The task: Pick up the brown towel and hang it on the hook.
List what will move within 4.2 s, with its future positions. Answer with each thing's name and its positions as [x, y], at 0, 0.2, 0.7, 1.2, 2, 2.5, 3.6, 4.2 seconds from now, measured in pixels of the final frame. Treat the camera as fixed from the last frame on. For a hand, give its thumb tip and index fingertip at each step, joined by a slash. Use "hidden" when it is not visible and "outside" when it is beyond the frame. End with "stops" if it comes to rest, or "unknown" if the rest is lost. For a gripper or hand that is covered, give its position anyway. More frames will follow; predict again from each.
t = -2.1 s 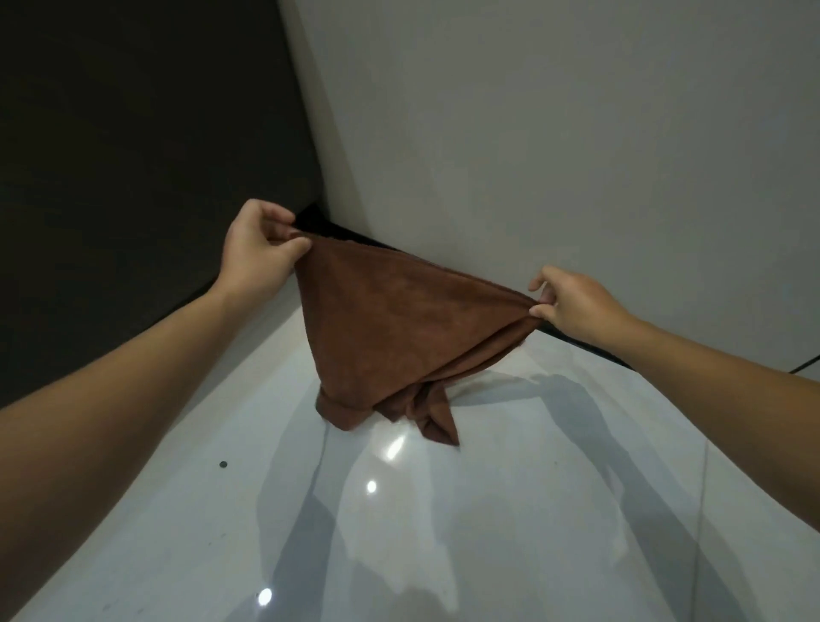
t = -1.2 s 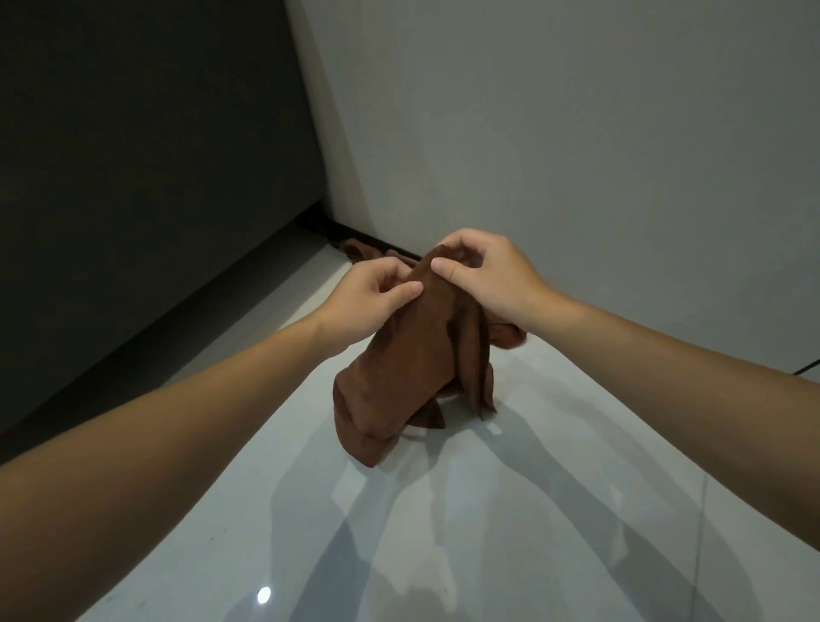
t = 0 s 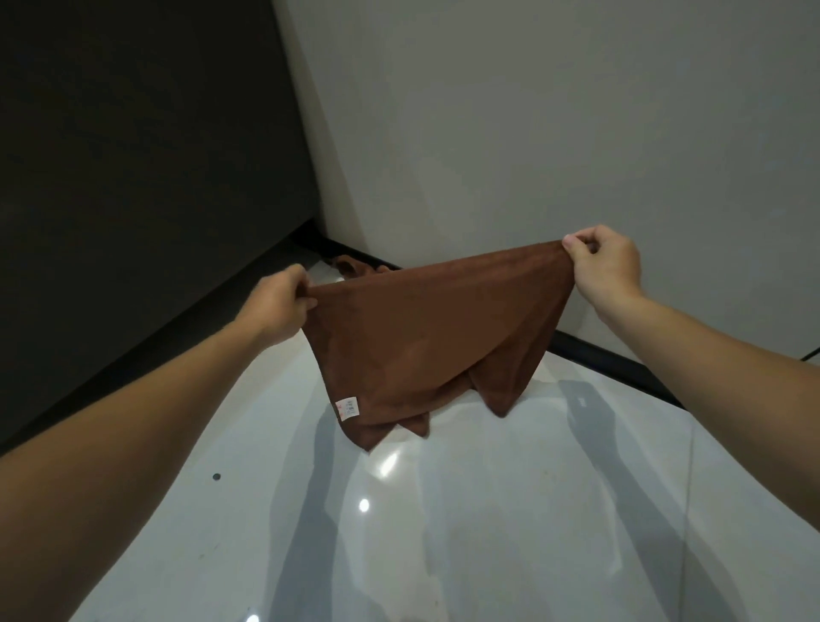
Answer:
brown towel with white tag: [433, 336] [432, 306] [413, 289] [417, 298] [415, 313] [459, 210] hidden hidden
left hand: [309, 295]/[308, 293] [297, 235]/[294, 225] [276, 211]/[266, 199] [265, 208]/[247, 189] [295, 266]/[286, 251] [269, 217]/[265, 202] unknown
right hand: [569, 234]/[566, 240] [581, 205]/[578, 214] [566, 189]/[561, 196] [572, 183]/[567, 190] [545, 236]/[542, 233] [618, 147]/[608, 152] unknown

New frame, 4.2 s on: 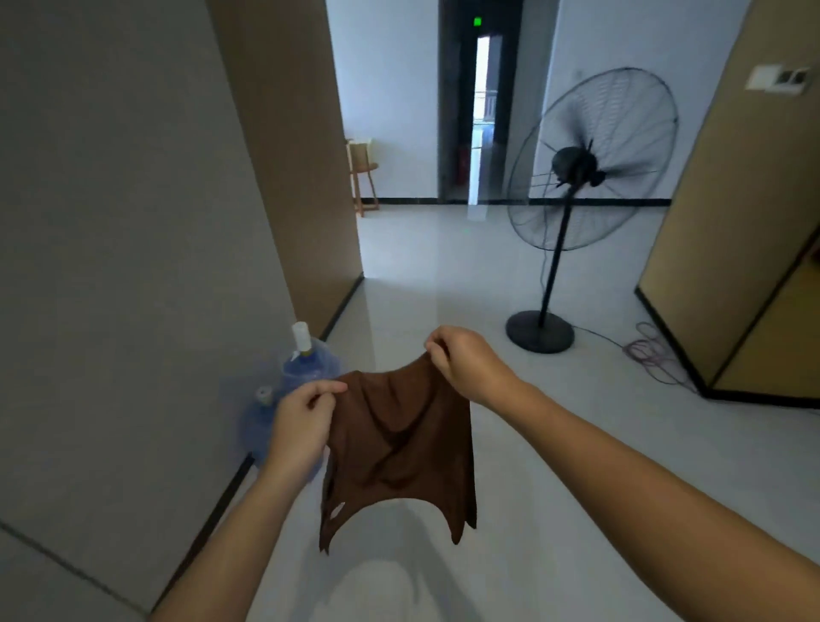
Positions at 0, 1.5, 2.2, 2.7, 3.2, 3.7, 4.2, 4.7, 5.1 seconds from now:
brown towel with white tag: [398, 439] outside outside outside outside outside outside outside outside
left hand: [328, 393]/[347, 387] outside outside outside outside outside outside outside outside
right hand: [428, 343]/[426, 348] outside outside outside outside outside outside outside outside

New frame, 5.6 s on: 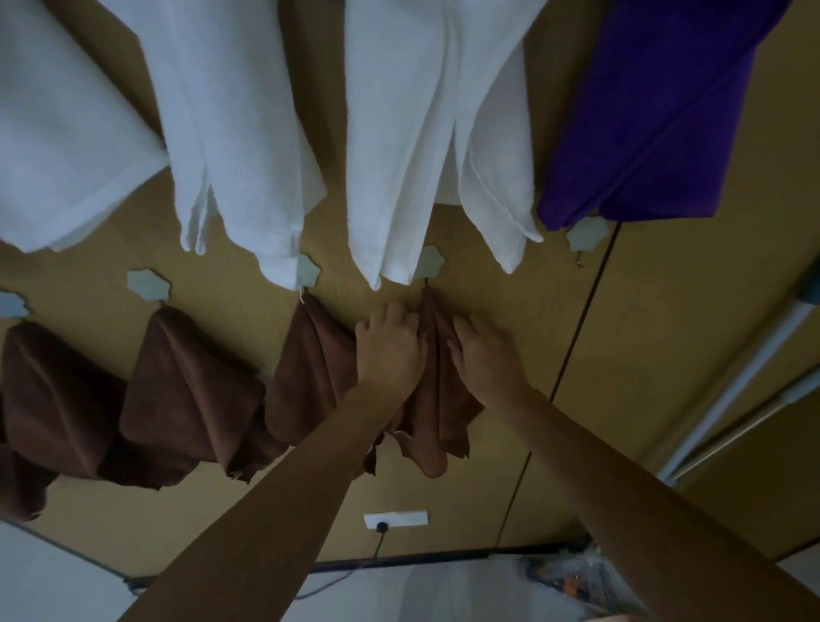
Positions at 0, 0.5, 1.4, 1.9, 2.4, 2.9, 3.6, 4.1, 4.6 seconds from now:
left hand: [419, 335]/[407, 332] [437, 388]/[401, 346] outside outside unknown
right hand: [450, 336]/[456, 329] [454, 375]/[466, 336] outside/[194, 570] outside unknown

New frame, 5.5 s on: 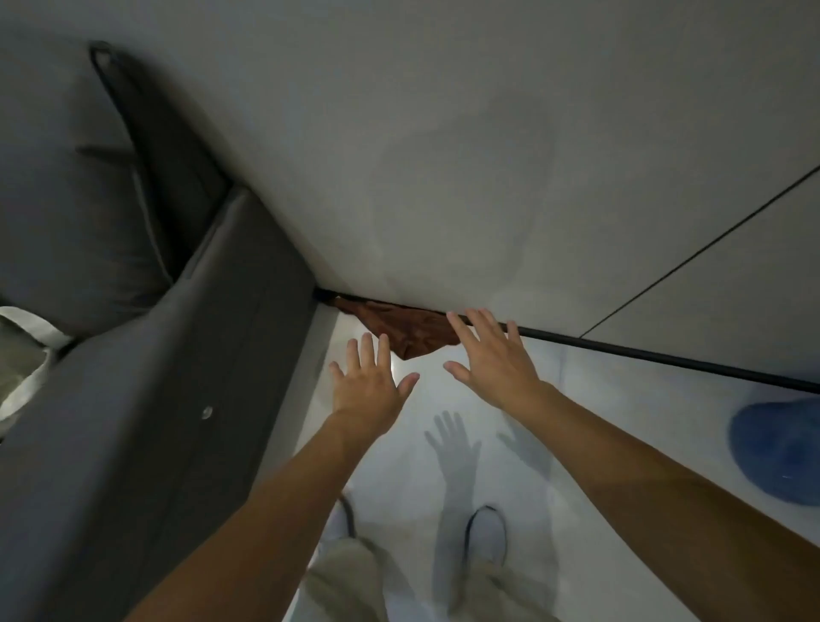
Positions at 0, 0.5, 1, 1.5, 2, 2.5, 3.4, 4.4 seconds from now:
brown towel with white tag: [407, 327] [407, 327] [407, 327] [404, 338] [397, 334] [405, 351] stops
left hand: [415, 369]/[382, 329] [406, 349]/[395, 339] [399, 344]/[399, 335] [406, 326]/[405, 329] [372, 296]/[375, 301] [412, 341]/[404, 342] [416, 332]/[412, 334] [413, 325]/[410, 308]
right hand: [447, 358]/[453, 309] [428, 356]/[435, 332] [423, 355]/[427, 331] [408, 344]/[407, 338] [416, 345]/[414, 346] [412, 332]/[413, 340] [418, 329]/[420, 336] [418, 326]/[416, 328]

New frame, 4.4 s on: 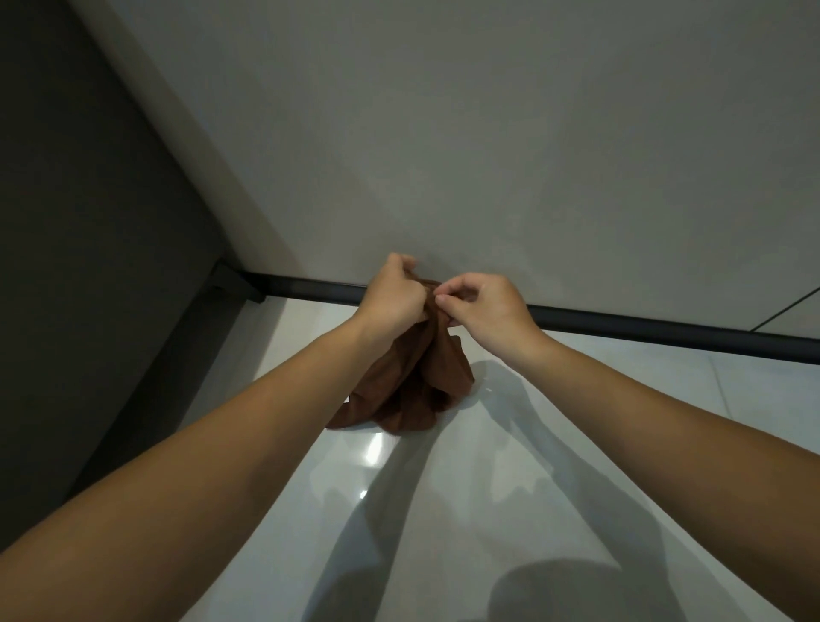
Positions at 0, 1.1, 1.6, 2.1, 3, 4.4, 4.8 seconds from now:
brown towel with white tag: [413, 369] [415, 370] [440, 358] [480, 365] [429, 313] [619, 227] hidden
left hand: [426, 298]/[416, 265] [450, 307]/[449, 308] [430, 344]/[411, 346] [386, 298]/[377, 297] [412, 191]/[394, 165] [483, 254]/[463, 268] unknown
right hand: [438, 295]/[435, 296] [449, 308]/[453, 304] [535, 294]/[529, 290] [653, 289]/[633, 284] [594, 327]/[577, 314] outside unknown

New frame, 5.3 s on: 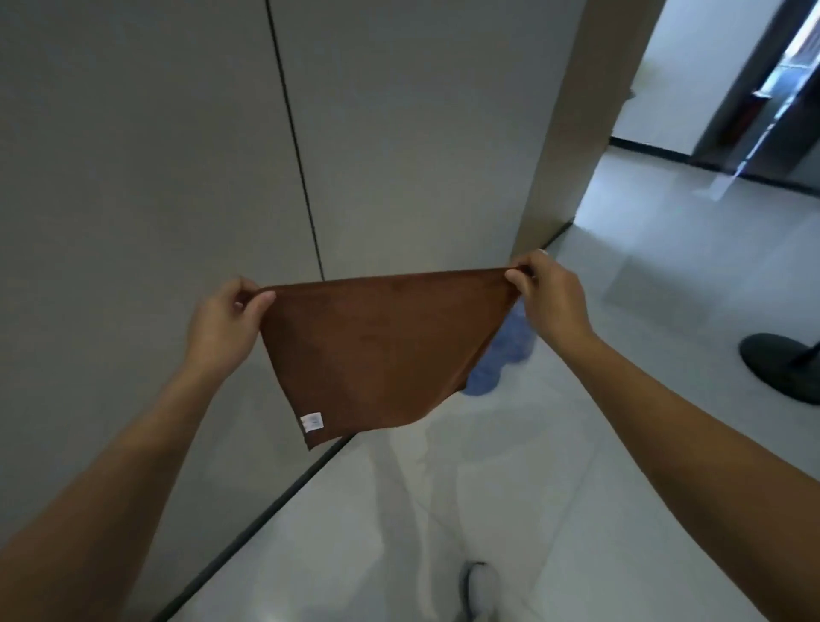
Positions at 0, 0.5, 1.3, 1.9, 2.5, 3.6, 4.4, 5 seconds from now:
brown towel with white tag: [384, 349] [725, 393] hidden hidden hidden hidden hidden hidden
left hand: [271, 292]/[267, 299] [617, 266]/[623, 244] outside unknown
right hand: [511, 267]/[512, 272] outside unknown

